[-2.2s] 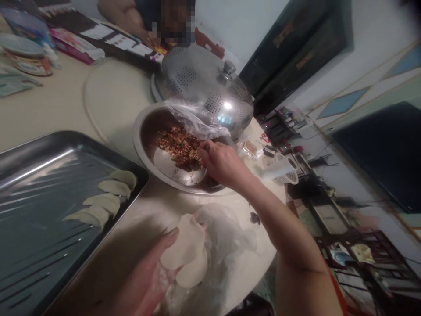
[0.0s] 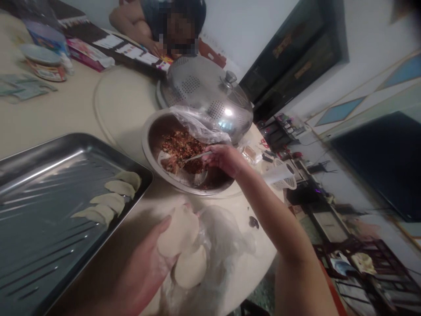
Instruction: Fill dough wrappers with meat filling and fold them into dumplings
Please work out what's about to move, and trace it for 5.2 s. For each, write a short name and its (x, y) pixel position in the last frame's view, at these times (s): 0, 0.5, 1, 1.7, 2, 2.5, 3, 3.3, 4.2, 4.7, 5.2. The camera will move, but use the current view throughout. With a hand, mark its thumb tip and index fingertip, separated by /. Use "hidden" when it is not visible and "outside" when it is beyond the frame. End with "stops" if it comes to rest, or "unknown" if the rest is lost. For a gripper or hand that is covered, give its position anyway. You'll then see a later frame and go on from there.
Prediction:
round dough wrapper: (178, 232) (174, 227) (179, 230) (177, 227) (178, 226) (181, 228) (179, 227) (182, 230) (181, 228) (187, 236) (206, 285)
metal spoon: (189, 160) (207, 199) (212, 226) (210, 244) (208, 244) (210, 231) (222, 223) (216, 222) (209, 160) hidden hidden
left hand: (173, 218)/(184, 207) (162, 205)/(180, 199) (167, 208)/(189, 205) (164, 208)/(185, 202) (166, 209)/(187, 202) (169, 208)/(193, 202) (169, 208)/(187, 199) (173, 209)/(190, 203) (175, 212)/(192, 205) (179, 216)/(201, 213) (202, 257)/(221, 250)
right hand: (210, 149)/(207, 151) (236, 191)/(231, 193) (248, 236)/(239, 235) (255, 280)/(241, 284) (246, 274)/(233, 279) (244, 229)/(236, 224) (261, 216)/(247, 215) (254, 209)/(242, 210) (216, 155)/(211, 155) (297, 234)/(285, 218) (255, 238)/(249, 236)

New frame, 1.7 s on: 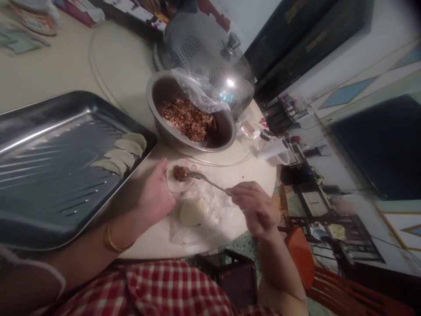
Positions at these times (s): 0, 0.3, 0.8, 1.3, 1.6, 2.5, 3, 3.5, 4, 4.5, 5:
round dough wrapper: (180, 177) (181, 177) (183, 178) (182, 178) (184, 179) (184, 178) (189, 184) (204, 216) (201, 217) (196, 208) (200, 215)
metal spoon: (208, 182) (207, 181) (208, 179) (218, 172) (214, 171) (208, 127) hidden hidden hidden hidden hidden
left hand: (169, 162)/(187, 158) (170, 163)/(188, 159) (172, 162)/(193, 159) (173, 161)/(188, 157) (176, 163)/(191, 159) (178, 165)/(192, 161) (182, 168)/(201, 168) (201, 196)/(217, 195) (194, 194)/(215, 196) (190, 185)/(211, 187) (192, 191)/(214, 193)
right hand: (241, 205)/(231, 202) (235, 202)/(225, 200) (236, 175)/(230, 175) (251, 163)/(240, 168) (245, 157)/(235, 164) (215, 122)/(210, 122) (279, 183)/(271, 174) (246, 196)/(240, 197) (231, 244)/(220, 208) (227, 228)/(227, 204) (254, 204)/(244, 194)

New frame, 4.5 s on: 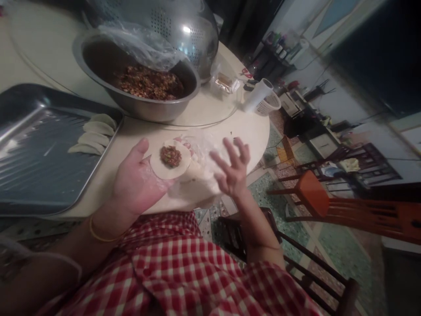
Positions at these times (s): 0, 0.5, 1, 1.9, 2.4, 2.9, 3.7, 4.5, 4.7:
round dough wrapper: (170, 159) (178, 165) (180, 174) (188, 175) (179, 169) (174, 162) (180, 164) (184, 162) (186, 164)
left hand: (153, 138)/(180, 138) (159, 145)/(186, 143) (166, 151)/(191, 150) (175, 152)/(197, 154) (166, 150)/(195, 147) (149, 142)/(183, 140) (153, 140)/(188, 141) (160, 141)/(191, 142) (163, 143)/(192, 143)
right hand: (210, 172)/(207, 154) (236, 147)/(228, 145) (192, 171)/(183, 154) (240, 141)/(231, 141) (169, 189)/(170, 165) (164, 211)/(161, 178) (199, 203)/(191, 176) (243, 147)/(234, 144) (218, 170)/(208, 152)

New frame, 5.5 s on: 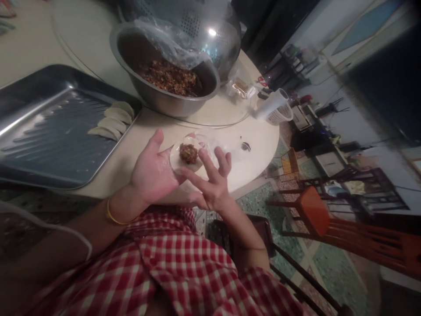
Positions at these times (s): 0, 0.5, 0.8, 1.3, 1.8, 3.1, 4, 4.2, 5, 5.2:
round dough wrapper: (187, 156) (185, 156) (186, 157) (187, 158) (186, 161) (187, 161) (189, 165) (190, 166) (187, 168) (187, 169)
left hand: (164, 131)/(197, 135) (165, 129)/(197, 135) (166, 130)/(197, 137) (164, 133)/(196, 136) (168, 135)/(199, 141) (164, 134)/(195, 141) (165, 134)/(196, 141) (165, 135)/(197, 142) (183, 149)/(200, 147) (188, 157)/(200, 151)
right hand: (181, 202)/(179, 174) (190, 194)/(190, 172) (193, 191)/(193, 172) (210, 169)/(192, 170) (204, 183)/(197, 171) (222, 182)/(225, 200) (206, 176)/(219, 170) (206, 176)/(219, 174) (180, 188)/(180, 190) (184, 187)/(183, 188)

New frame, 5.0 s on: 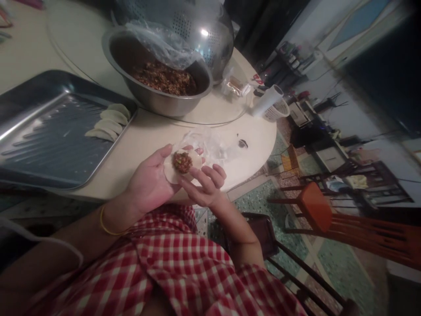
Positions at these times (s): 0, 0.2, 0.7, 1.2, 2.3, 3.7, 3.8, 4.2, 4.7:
round dough wrapper: (182, 165) (182, 166) (183, 170) (184, 172) (180, 166) (170, 161) (170, 161) (169, 163) (171, 159)
left hand: (177, 146)/(195, 144) (182, 154)/(194, 148) (186, 163)/(191, 160) (187, 166)/(196, 167) (175, 159)/(180, 155) (166, 160)/(167, 165) (166, 159)/(167, 165) (166, 162)/(168, 165) (163, 159)/(164, 161)
right hand: (176, 185)/(176, 186) (179, 183)/(179, 184) (182, 182)/(180, 183) (193, 172)/(196, 167) (191, 163)/(185, 162) (172, 164)/(168, 159) (171, 165)/(169, 158) (172, 166)/(169, 163) (179, 160)/(176, 154)

